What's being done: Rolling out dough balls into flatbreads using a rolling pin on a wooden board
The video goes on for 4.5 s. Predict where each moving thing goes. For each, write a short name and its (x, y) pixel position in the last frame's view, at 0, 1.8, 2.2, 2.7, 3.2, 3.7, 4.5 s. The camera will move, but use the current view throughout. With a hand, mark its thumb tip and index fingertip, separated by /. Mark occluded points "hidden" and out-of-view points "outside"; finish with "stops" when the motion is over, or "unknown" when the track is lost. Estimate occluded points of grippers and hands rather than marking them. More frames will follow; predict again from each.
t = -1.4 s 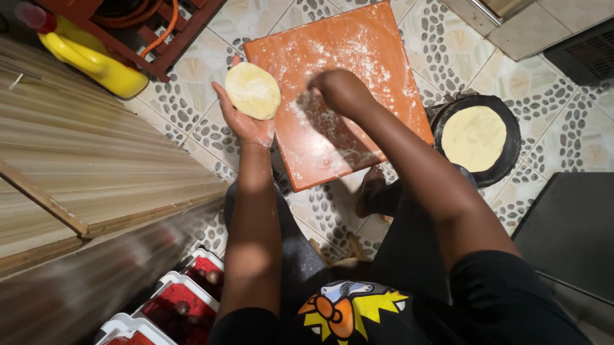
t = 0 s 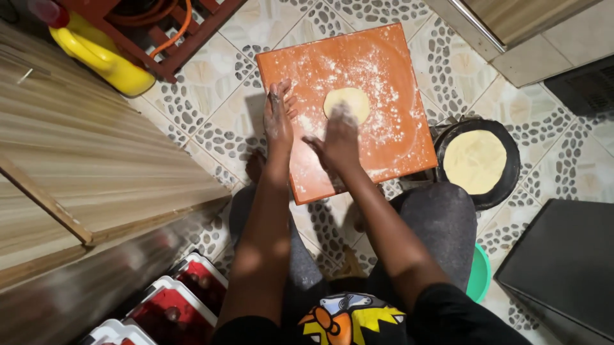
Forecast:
wooden rolling pin: hidden (431, 270) (445, 265) (421, 104) (352, 116) (341, 60) (338, 47)
left hand: (275, 86)/(286, 80) (287, 116)/(289, 116) (323, 143)/(319, 145) (368, 148)/(375, 125) (325, 126)/(321, 106) (309, 18)/(282, 1) (307, 2)/outside
right hand: (312, 134)/(339, 102) (472, 249)/(482, 246) (427, 263)/(423, 263) (447, 182)/(469, 158) (387, 124)/(383, 104) (387, 18)/outside outside

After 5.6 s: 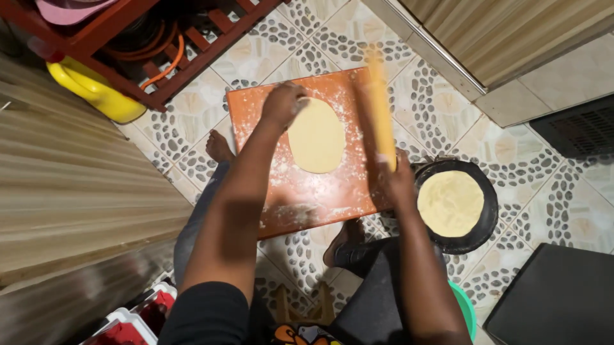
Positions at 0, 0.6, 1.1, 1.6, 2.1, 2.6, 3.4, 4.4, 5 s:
raw dough round: (317, 135) (311, 140) (311, 93) (301, 143) (310, 162) (307, 165) (302, 159) (307, 153) (307, 153)
wooden rolling pin: (381, 110) (337, 68) (355, 63) (271, 128) (362, 106) (361, 107) (369, 102) (305, 133) (297, 119)
left hand: (307, 100)/(306, 94) (321, 125)/(321, 119) (294, 88)/(298, 84) (272, 167)/(277, 159) (318, 148)/(287, 132) (310, 166)/(274, 147) (362, 168)/(343, 142) (290, 93)/(268, 66) (266, 77)/(236, 55)
right hand: (368, 158)/(383, 147) (337, 135)/(342, 116) (341, 121)/(362, 91) (311, 177)/(309, 150) (364, 178)/(371, 159) (371, 177)/(377, 161) (369, 169)/(380, 156) (346, 103)/(362, 80) (328, 84)/(342, 63)

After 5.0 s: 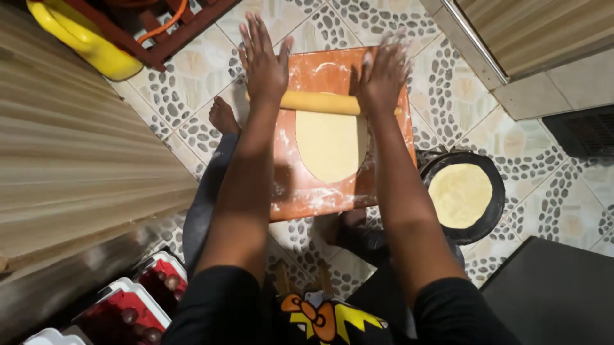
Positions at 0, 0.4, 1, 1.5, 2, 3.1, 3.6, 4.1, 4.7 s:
raw dough round: (330, 141) (330, 141) (330, 141) (339, 146) (338, 152) (342, 97) (331, 143) (329, 138) (333, 143)
wooden rolling pin: (323, 103) (335, 168) (339, 169) (440, 95) (412, 91) (360, 56) (341, 123) (451, 85) (441, 87)
left hand: (293, 52)/(264, 23) (305, 182)/(297, 149) (316, 199)/(304, 158) (336, 112)/(338, 99) (354, 124)/(356, 108) (322, 116)/(323, 106) (314, 173)/(311, 160) (369, 167)/(359, 132) (382, 167)/(372, 136)
right hand: (360, 66)/(379, 44) (359, 182)/(375, 153) (364, 188)/(375, 160) (399, 154)/(425, 148) (380, 151)/(396, 141) (371, 131)/(386, 96) (357, 184)/(366, 156) (414, 158)/(428, 142) (417, 161)/(429, 149)

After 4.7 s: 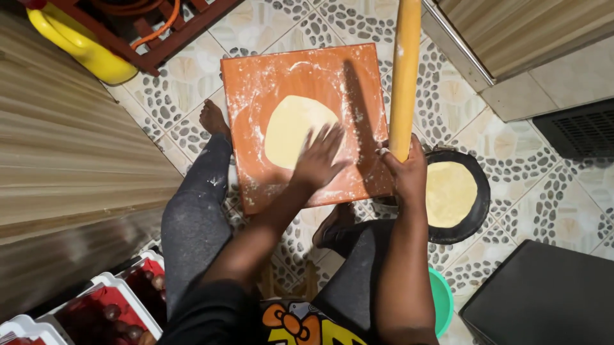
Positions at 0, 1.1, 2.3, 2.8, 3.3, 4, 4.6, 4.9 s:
wooden rolling pin: (405, 77) (307, 155) (301, 137) (310, 103) (308, 80) (324, 120) (336, 154) (311, 159)
left hand: (352, 157)/(341, 126) (286, 182)/(265, 154) (291, 134)/(276, 99) (327, 66)/(319, 34) (283, 60)/(267, 40) (304, 120)/(282, 93) (323, 206)/(309, 173) (305, 191)/(282, 157)
right hand: (385, 151)/(397, 138) (341, 165)/(336, 145) (333, 144)/(340, 126) (342, 119)/(352, 104) (329, 93)/(337, 72) (348, 107)/(360, 81) (366, 162)/(367, 140) (339, 165)/(341, 147)

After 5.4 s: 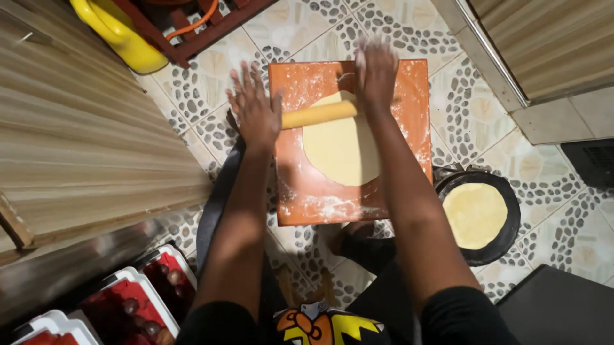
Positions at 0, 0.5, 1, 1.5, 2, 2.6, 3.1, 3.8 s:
wooden rolling pin: (317, 115) (334, 124) (351, 124) (349, 158) (382, 114) (347, 158) (332, 175) (344, 141)
left hand: (281, 90)/(255, 64) (312, 127)/(290, 92) (340, 139)/(323, 102) (330, 176)/(326, 141) (389, 74)/(382, 40) (313, 170)/(315, 137) (305, 192)/(300, 152) (340, 101)/(337, 68)
right hand: (359, 61)/(362, 42) (359, 120)/(375, 88) (385, 118)/(398, 90) (378, 181)/(389, 160) (437, 112)/(451, 100) (357, 199)/(379, 178) (360, 203)/(374, 189) (374, 154)/(394, 140)

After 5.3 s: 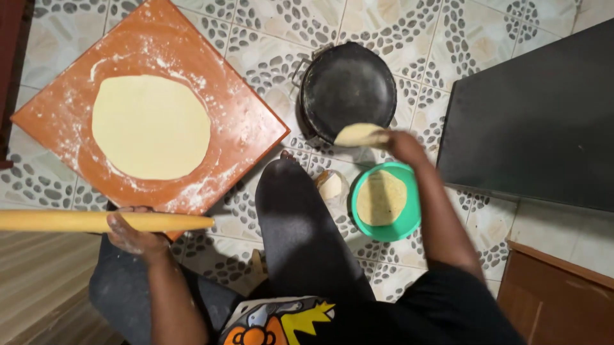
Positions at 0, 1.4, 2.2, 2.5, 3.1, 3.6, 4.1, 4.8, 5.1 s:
wooden rolling pin: (96, 221) (97, 213) (114, 234) (162, 218) (176, 197) (174, 197) (166, 163) (165, 192) (177, 162)
partly cooked flatbread: (363, 135) (354, 79) (349, 116) (346, 142) stops
left hand: (117, 218)/(128, 218) (135, 212)/(120, 206) (138, 233)/(129, 223) (164, 218)/(167, 212) (123, 336)/(127, 326) outside outside outside outside
right hand: (384, 145)/(371, 134) (321, 81)/(333, 61) (312, 112)/(326, 99) (211, 224)/(218, 209) (201, 241)/(191, 215) (205, 243)/(194, 216) (193, 216)/(193, 180) (194, 244)/(185, 222) (204, 215)/(204, 184)

